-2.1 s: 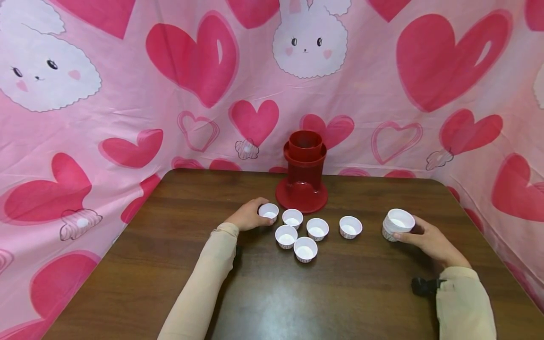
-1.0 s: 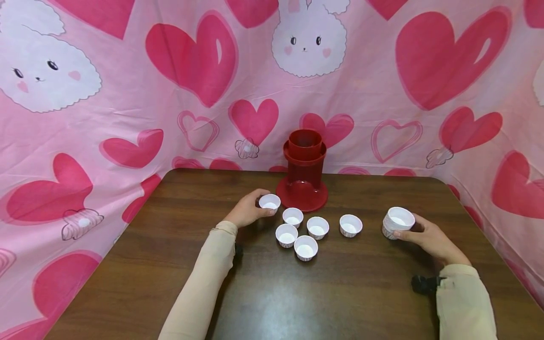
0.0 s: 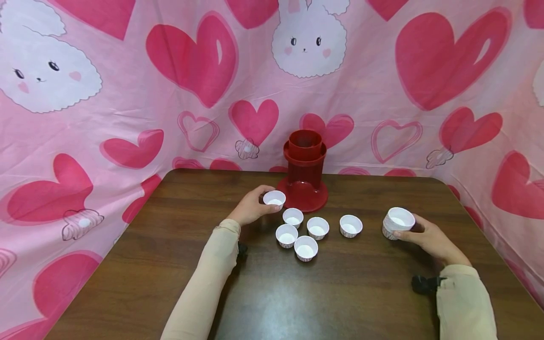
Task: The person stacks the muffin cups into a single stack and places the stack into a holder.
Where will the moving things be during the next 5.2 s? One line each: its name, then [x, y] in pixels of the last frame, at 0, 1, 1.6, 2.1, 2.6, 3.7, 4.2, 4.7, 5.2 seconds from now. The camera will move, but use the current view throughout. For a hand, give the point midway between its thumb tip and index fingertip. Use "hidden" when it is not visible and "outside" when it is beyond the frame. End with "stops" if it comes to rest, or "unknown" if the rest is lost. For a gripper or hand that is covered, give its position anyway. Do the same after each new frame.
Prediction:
white paper muffin cup: [274, 199] [285, 197] [294, 197] [302, 198] [311, 198] [335, 198] [344, 199] [354, 202] [367, 205]
left hand: [277, 200] [289, 197] [298, 197] [307, 198] [316, 198] [340, 198] [349, 200] [360, 203] [374, 207]

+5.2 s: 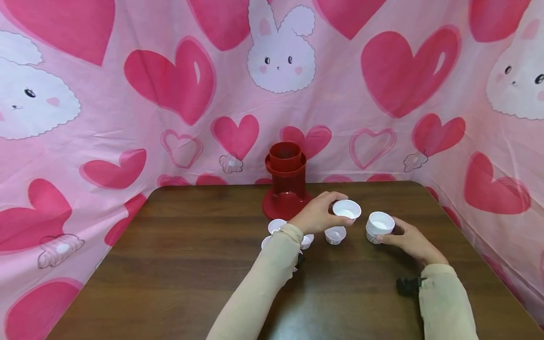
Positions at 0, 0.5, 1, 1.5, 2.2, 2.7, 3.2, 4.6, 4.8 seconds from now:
white paper muffin cup: [347, 211] [362, 213] [373, 215] [379, 215] [384, 222] stops
left hand: [352, 212] [367, 213] [379, 215] [386, 215] [389, 221] [382, 226] [361, 239] [272, 248] [273, 250]

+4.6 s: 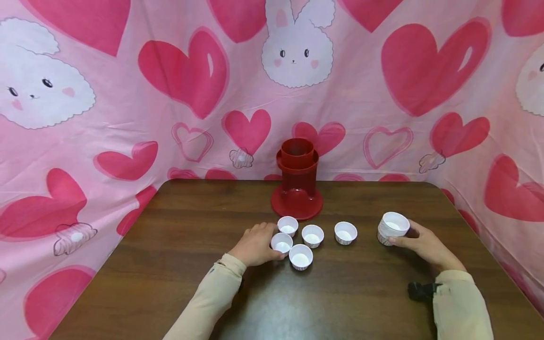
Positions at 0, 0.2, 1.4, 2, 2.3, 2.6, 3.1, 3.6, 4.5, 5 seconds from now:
white paper muffin cup: [281, 245] [281, 245] [277, 247] [276, 242] [277, 238] [281, 234] [293, 228] [319, 222] [369, 212] [384, 214]
left hand: [281, 246] [282, 248] [279, 251] [279, 244] [280, 239] [283, 235] [297, 228] [323, 223] [374, 212] [390, 215]

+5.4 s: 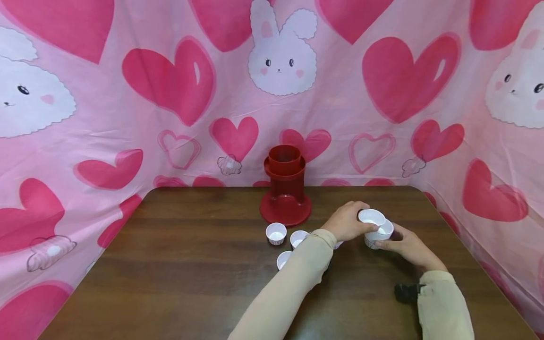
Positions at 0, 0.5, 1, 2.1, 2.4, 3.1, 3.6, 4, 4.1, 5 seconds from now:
white paper muffin cup: [371, 220] [382, 219] [382, 226] stops
left hand: [376, 220] [387, 218] [385, 226] [379, 250] [372, 269] [295, 257] [290, 266] [291, 269] [292, 269] [300, 262]

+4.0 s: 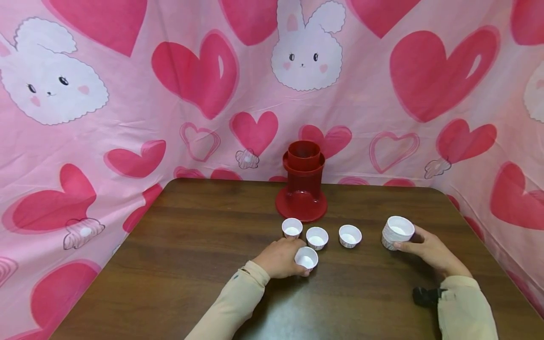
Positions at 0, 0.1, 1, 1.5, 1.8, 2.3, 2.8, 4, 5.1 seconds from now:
white paper muffin cup: [306, 260] [307, 259] [312, 255] [315, 253] [316, 251] [322, 248] [328, 244] [358, 231] [382, 219]
left hand: [307, 265] [308, 264] [316, 259] [318, 257] [320, 256] [326, 251] [333, 248] [362, 233] [388, 219]

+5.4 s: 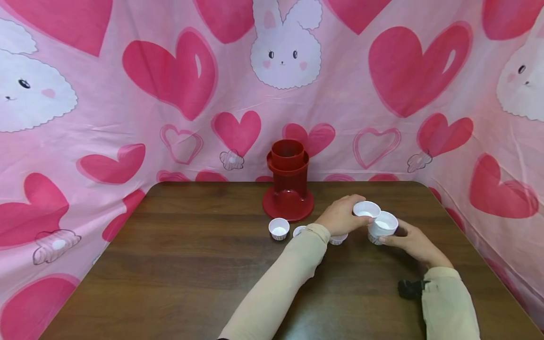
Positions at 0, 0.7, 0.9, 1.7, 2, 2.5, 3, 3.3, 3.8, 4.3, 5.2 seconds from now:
white paper muffin cup: [366, 212] [378, 213] [382, 213] [386, 223] stops
left hand: [372, 212] [384, 213] [388, 212] [390, 221] [389, 224] [384, 224] [367, 236] [347, 235] [317, 233] [308, 236] [309, 229]

